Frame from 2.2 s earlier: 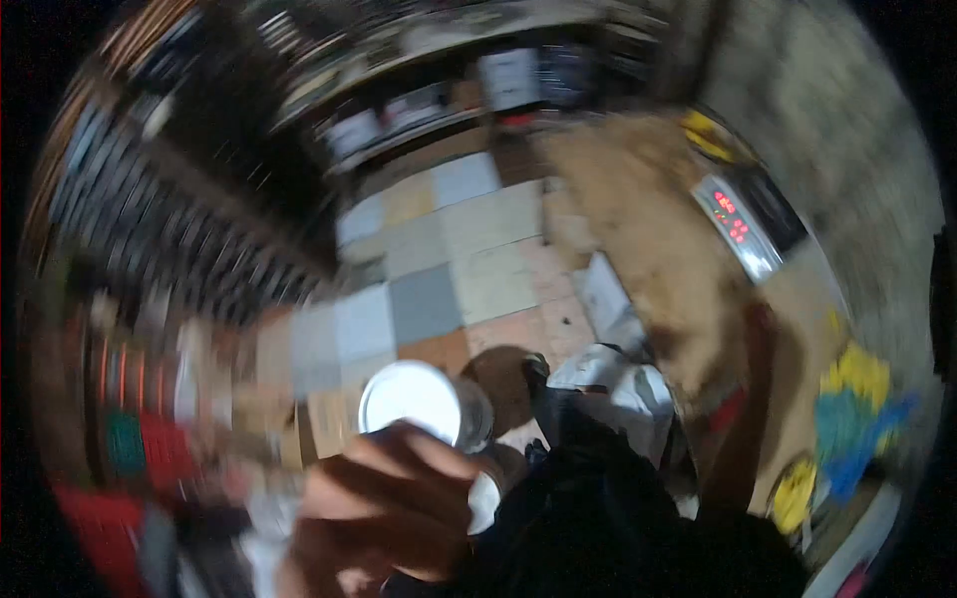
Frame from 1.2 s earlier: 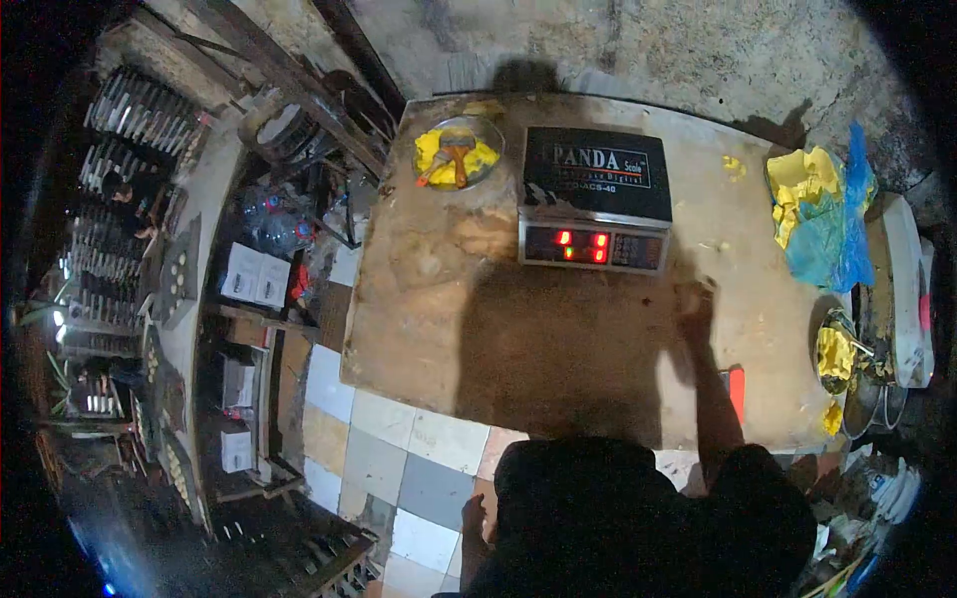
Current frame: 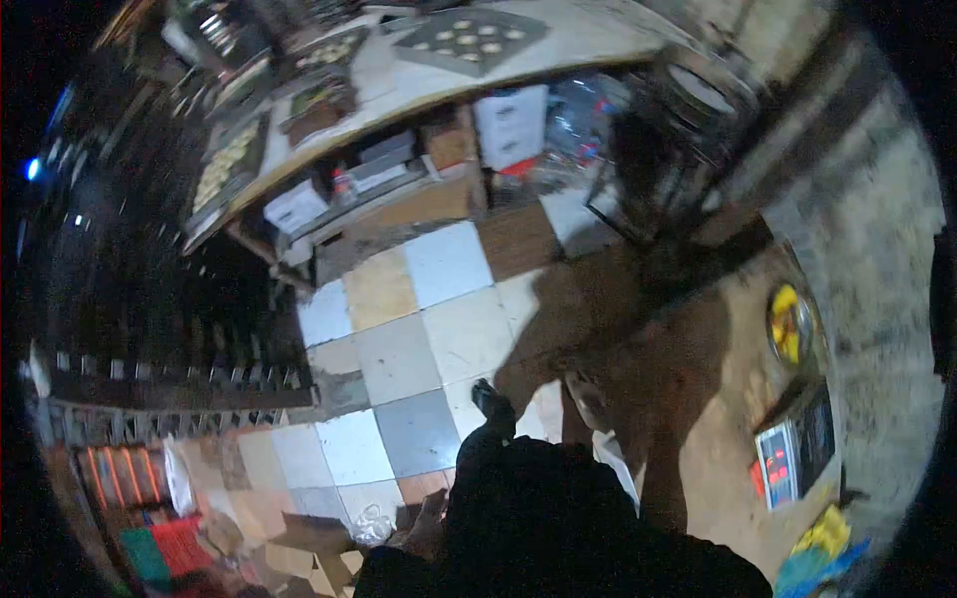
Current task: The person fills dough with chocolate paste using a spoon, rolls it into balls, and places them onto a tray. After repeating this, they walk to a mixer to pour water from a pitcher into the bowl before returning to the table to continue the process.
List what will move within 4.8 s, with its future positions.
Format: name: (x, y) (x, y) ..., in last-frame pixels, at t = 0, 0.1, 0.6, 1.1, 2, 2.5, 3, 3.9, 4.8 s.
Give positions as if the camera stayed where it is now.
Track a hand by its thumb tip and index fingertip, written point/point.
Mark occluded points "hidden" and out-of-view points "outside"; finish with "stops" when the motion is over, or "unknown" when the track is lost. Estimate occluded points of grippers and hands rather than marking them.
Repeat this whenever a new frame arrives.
metal baking tray: hidden hidden hidden hidden hidden hidden hidden outside (454, 25)
left hand: (446, 481)/(445, 479) (428, 456)/(430, 455) (381, 335)/(385, 334) (318, 341)/(323, 339) unknown
right hand: (659, 375)/(668, 368) (572, 331)/(576, 319) (425, 184)/(427, 177) (230, 155)/(228, 152) unknown

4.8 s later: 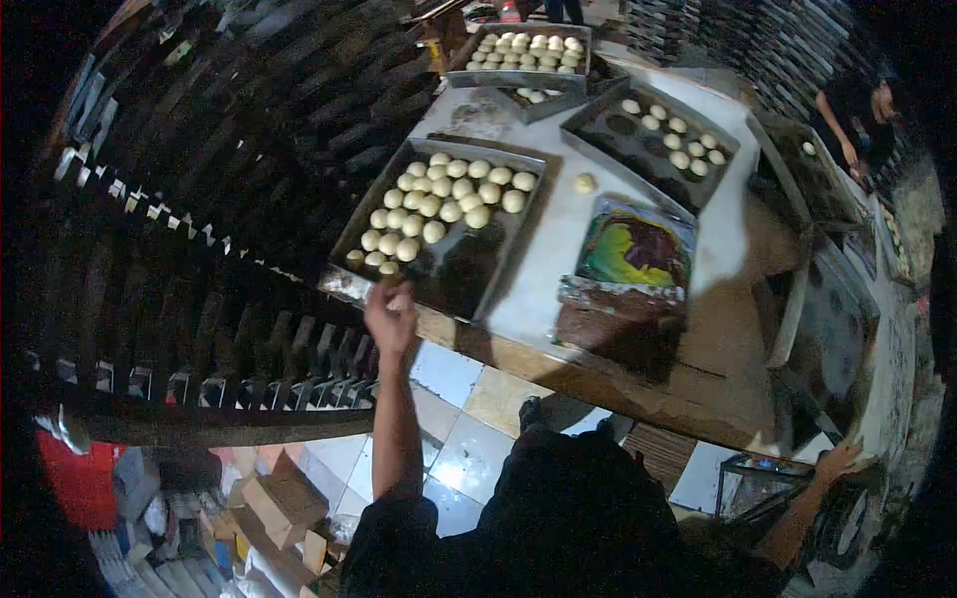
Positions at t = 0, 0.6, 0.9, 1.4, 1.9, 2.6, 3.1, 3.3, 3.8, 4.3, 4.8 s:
metal spoon: (691, 369) hidden hidden hidden (663, 377) (673, 365) (668, 363) (679, 360) (693, 367) stops
pale dough ball: (398, 299) (575, 290) (663, 323) (642, 364) (588, 469) (552, 394) (623, 367) (607, 363) (592, 370) (526, 516) (588, 529)
left hand: (406, 290)/(396, 281) (579, 289)/(555, 247) (699, 330)/(686, 294) (718, 389)/(708, 365) (579, 483)/(596, 474) (559, 393)/(554, 371) (631, 353)/(644, 350) (621, 352)/(631, 345) (648, 422)/(612, 384) (553, 572)/(522, 554) (597, 593)/(611, 558)
right hand: (842, 443)/(855, 432) (722, 366)/(710, 349) (698, 336)/(707, 293) (690, 356)/(681, 348) (664, 403)/(662, 381) (689, 380)/(677, 370) (695, 376)/(689, 357) (696, 365)/(695, 347) (635, 418)/(647, 396) (540, 573)/(541, 556) (623, 576)/(630, 562)

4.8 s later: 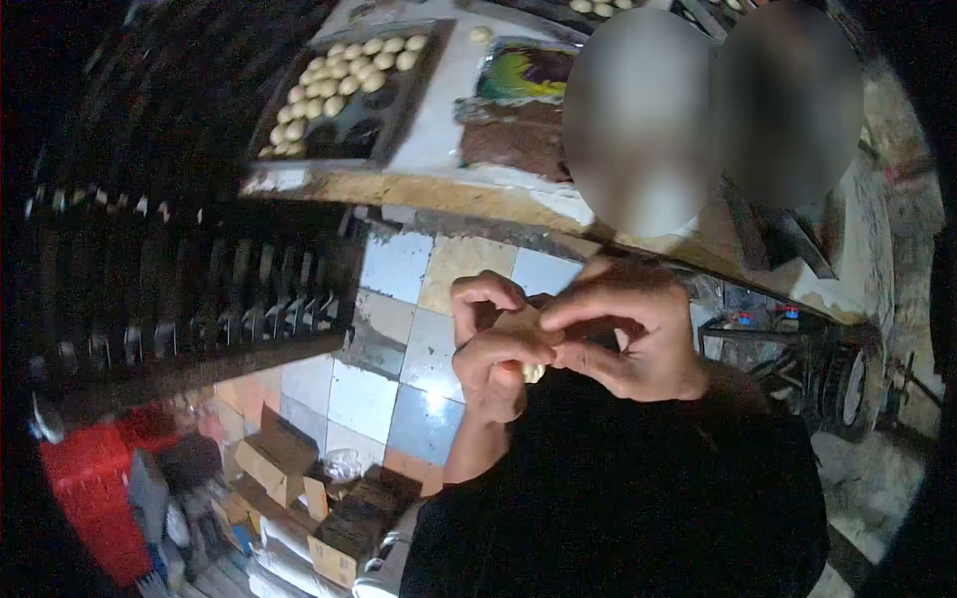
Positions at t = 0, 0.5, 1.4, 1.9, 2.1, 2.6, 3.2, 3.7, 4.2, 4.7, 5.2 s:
pale dough ball: (523, 344) (677, 218) (737, 149) (755, 126) stops
pale dough ball: hidden hidden hidden (293, 151) (372, 89) (666, 84) (529, 278) (475, 222) (508, 163) (549, 140) (486, 157)
left hand: (516, 387)/(532, 334) (786, 172)/(767, 170) (580, 149)/(567, 142) (303, 153)/(282, 151) (379, 112)/(362, 98) (652, 103)/(629, 80) (523, 274)/(539, 269) (448, 221)/(468, 205) (496, 162)/(501, 160) (524, 137)/(538, 135) (533, 185)/(464, 150)
right hand: (555, 357)/(554, 323) (783, 192)/(776, 175) (755, 127)/(752, 100) (731, 116)/(732, 114) (682, 119)/(683, 117) (676, 110)/(665, 74) (528, 237)/(512, 223) (634, 187)/(621, 172) (632, 177)/(617, 174) (631, 179)/(620, 167) (505, 184)/(508, 151)

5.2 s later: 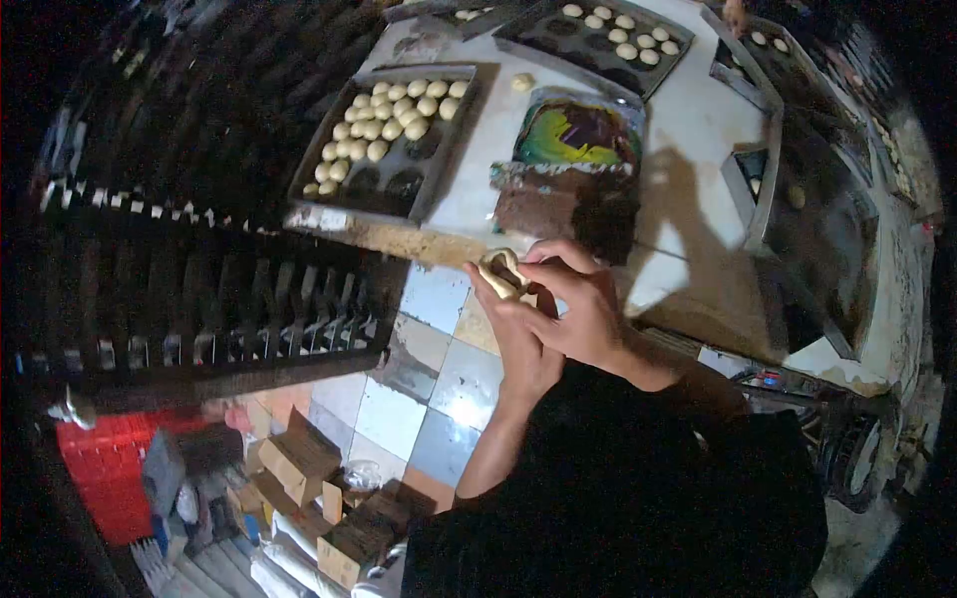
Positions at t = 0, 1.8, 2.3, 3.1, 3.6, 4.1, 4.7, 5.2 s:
metal spoon: (646, 248) (646, 248) (646, 248) (646, 248) hidden hidden (641, 244) (619, 254)
pale dough ball: (502, 274) (828, 276) (829, 236) (825, 225) stops
pale dough ball: (377, 149) hidden hidden (404, 126) (704, 210) (641, 283) (536, 342) (503, 282)
left hand: (547, 299)/(483, 263) (790, 272)/(800, 261) (724, 229)/(716, 211) (414, 117)/(399, 118) (735, 214)/(716, 186) (686, 293)/(677, 286) (513, 346)/(535, 327) (489, 281)/(493, 263)
right hand: (517, 303)/(523, 271) (848, 286)/(846, 263) (815, 242)/(820, 224) (725, 200)/(726, 188) (732, 236)/(729, 198) (659, 252)/(651, 248) (661, 248)/(650, 225) (640, 263)/(626, 250)

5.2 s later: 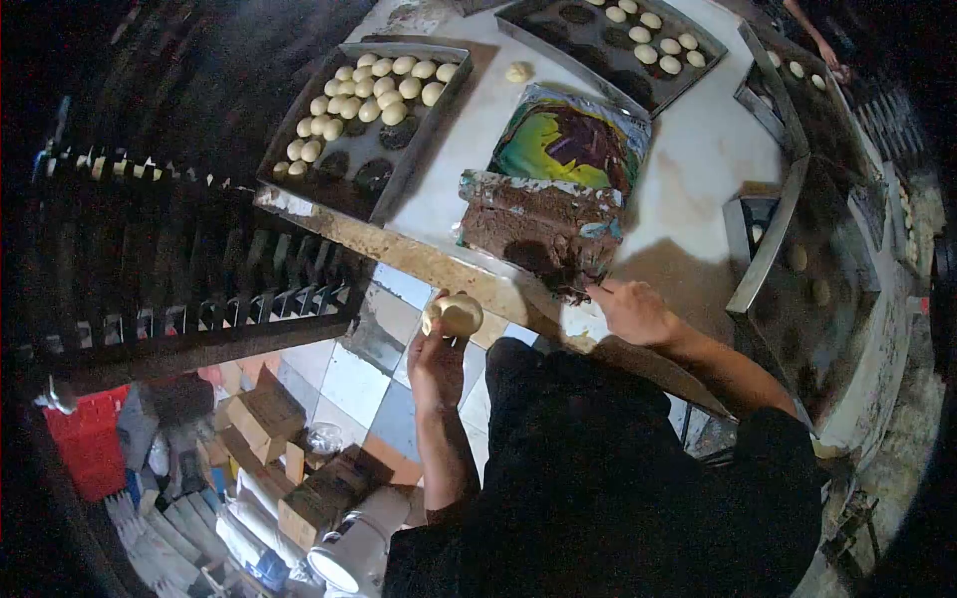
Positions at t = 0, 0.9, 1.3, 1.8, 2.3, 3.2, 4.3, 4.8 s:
metal spoon: (589, 287) (629, 287) (629, 287) (629, 287) (629, 287) (629, 287) (629, 287) hidden
pale dough ball: (453, 315) (543, 277) (419, 421) (454, 484) (665, 479) (745, 375) (774, 298) (774, 298)
pale dough ball: (393, 114) (393, 114) (393, 114) (393, 114) hidden hidden (398, 100) (679, 284)
left hand: (434, 321)/(443, 296) (521, 284)/(531, 252) (392, 478)/(387, 393) (453, 526)/(416, 517) (695, 532)/(706, 503) (764, 388)/(766, 369) (420, 92)/(404, 95) (697, 310)/(676, 244)
right hand: (608, 306)/(595, 289) (572, 307)/(570, 284) (428, 471)/(418, 464) (434, 540)/(436, 516) (712, 518)/(726, 485) (789, 390)/(787, 373) (747, 332)/(752, 322) (683, 328)/(691, 280)

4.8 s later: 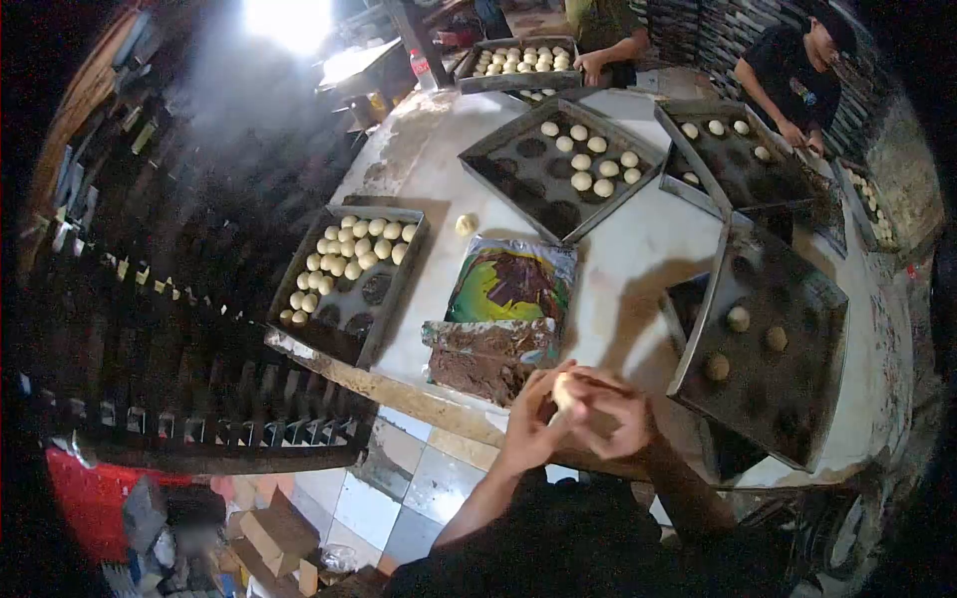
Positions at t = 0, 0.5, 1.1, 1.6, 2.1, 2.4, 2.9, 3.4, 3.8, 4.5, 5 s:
metal spoon: hidden hidden (560, 392) (541, 397) (537, 401) (578, 402) stops
pale dough ball: (567, 390) (517, 477) (444, 504) (425, 437) (505, 399) (480, 402) (351, 572) outside (570, 578) (753, 454) (759, 395)
left hand: (583, 407)/(564, 359) (531, 490)/(532, 464) (423, 500)/(450, 494) (404, 440)/(420, 421) (477, 400)/(496, 391) (456, 406)/(474, 390) (365, 577)/(362, 540) outside/(390, 578) (585, 587)/(547, 551) (752, 472)/(753, 457) (572, 392)/(571, 383)
right hand: (576, 424)/(572, 385) (540, 439)/(523, 436) (569, 412)/(564, 396) (554, 407)/(553, 402) (568, 410)/(548, 391) (522, 417)/(526, 396) (373, 571)/(362, 555) outside (582, 583)/(584, 578) (762, 454)/(760, 438) (746, 410)/(753, 388)

